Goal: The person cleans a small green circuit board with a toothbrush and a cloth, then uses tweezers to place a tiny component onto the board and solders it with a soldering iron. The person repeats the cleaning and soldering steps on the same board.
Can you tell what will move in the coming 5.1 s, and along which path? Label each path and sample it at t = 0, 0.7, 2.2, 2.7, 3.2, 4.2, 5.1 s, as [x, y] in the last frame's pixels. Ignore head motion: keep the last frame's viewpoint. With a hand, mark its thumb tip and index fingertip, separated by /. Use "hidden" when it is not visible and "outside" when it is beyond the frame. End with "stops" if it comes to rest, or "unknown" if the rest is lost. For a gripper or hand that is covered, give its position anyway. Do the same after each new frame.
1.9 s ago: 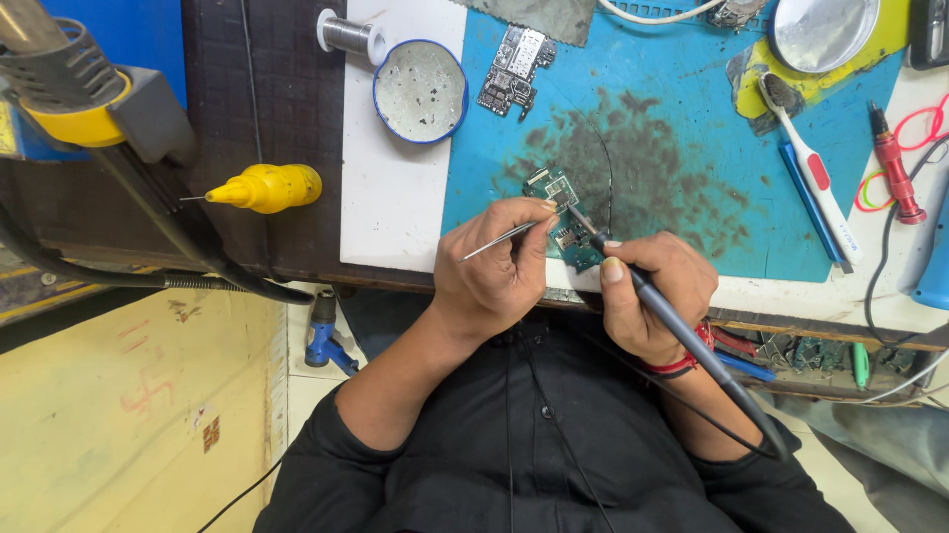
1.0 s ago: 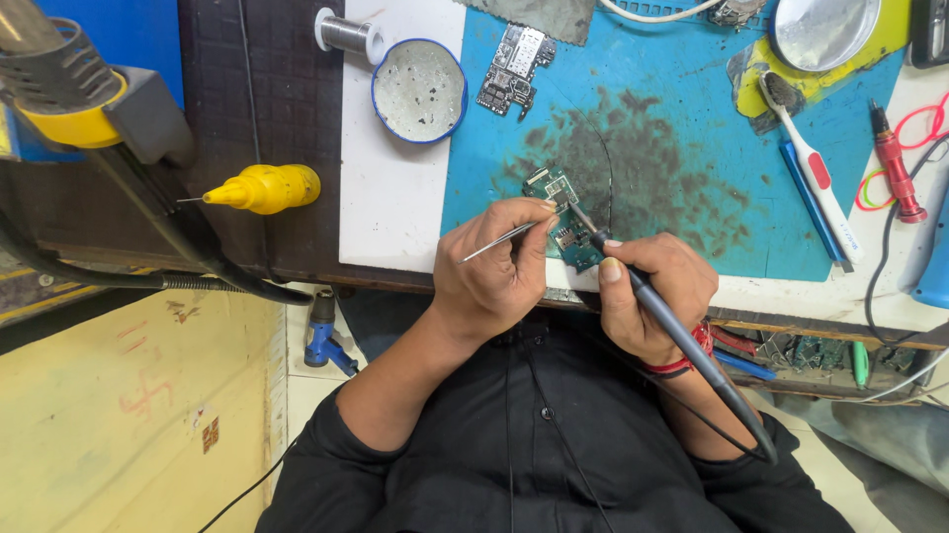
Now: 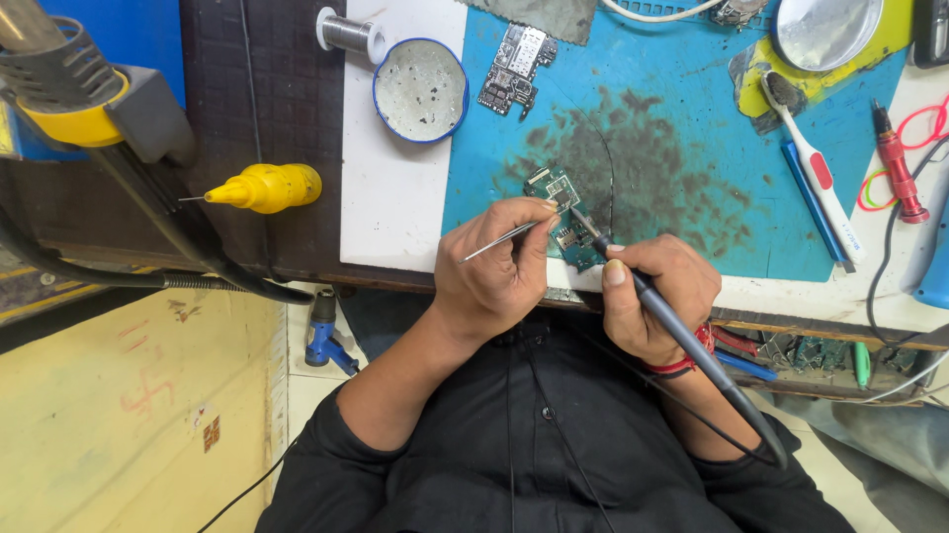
soldering iron: [655, 302] [652, 302] [650, 302] [649, 302] [652, 301] [645, 277] [614, 247]
right hand: [611, 255]/[620, 254] [609, 257]/[618, 253] [610, 256]/[619, 253] [609, 256]/[617, 250] [609, 255]/[618, 252] [605, 248]/[614, 230] [584, 245]/[593, 202]

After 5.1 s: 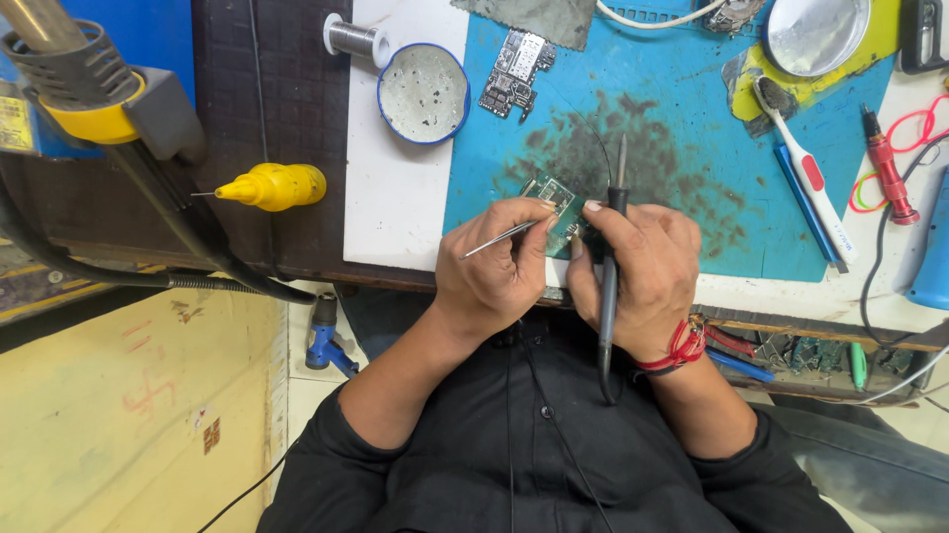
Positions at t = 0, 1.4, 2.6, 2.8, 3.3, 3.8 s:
soldering iron: [612, 249] [644, 271] [662, 278] stops
right hand: [582, 247]/[592, 204] [606, 253]/[635, 237] [620, 234]/[625, 236] stops

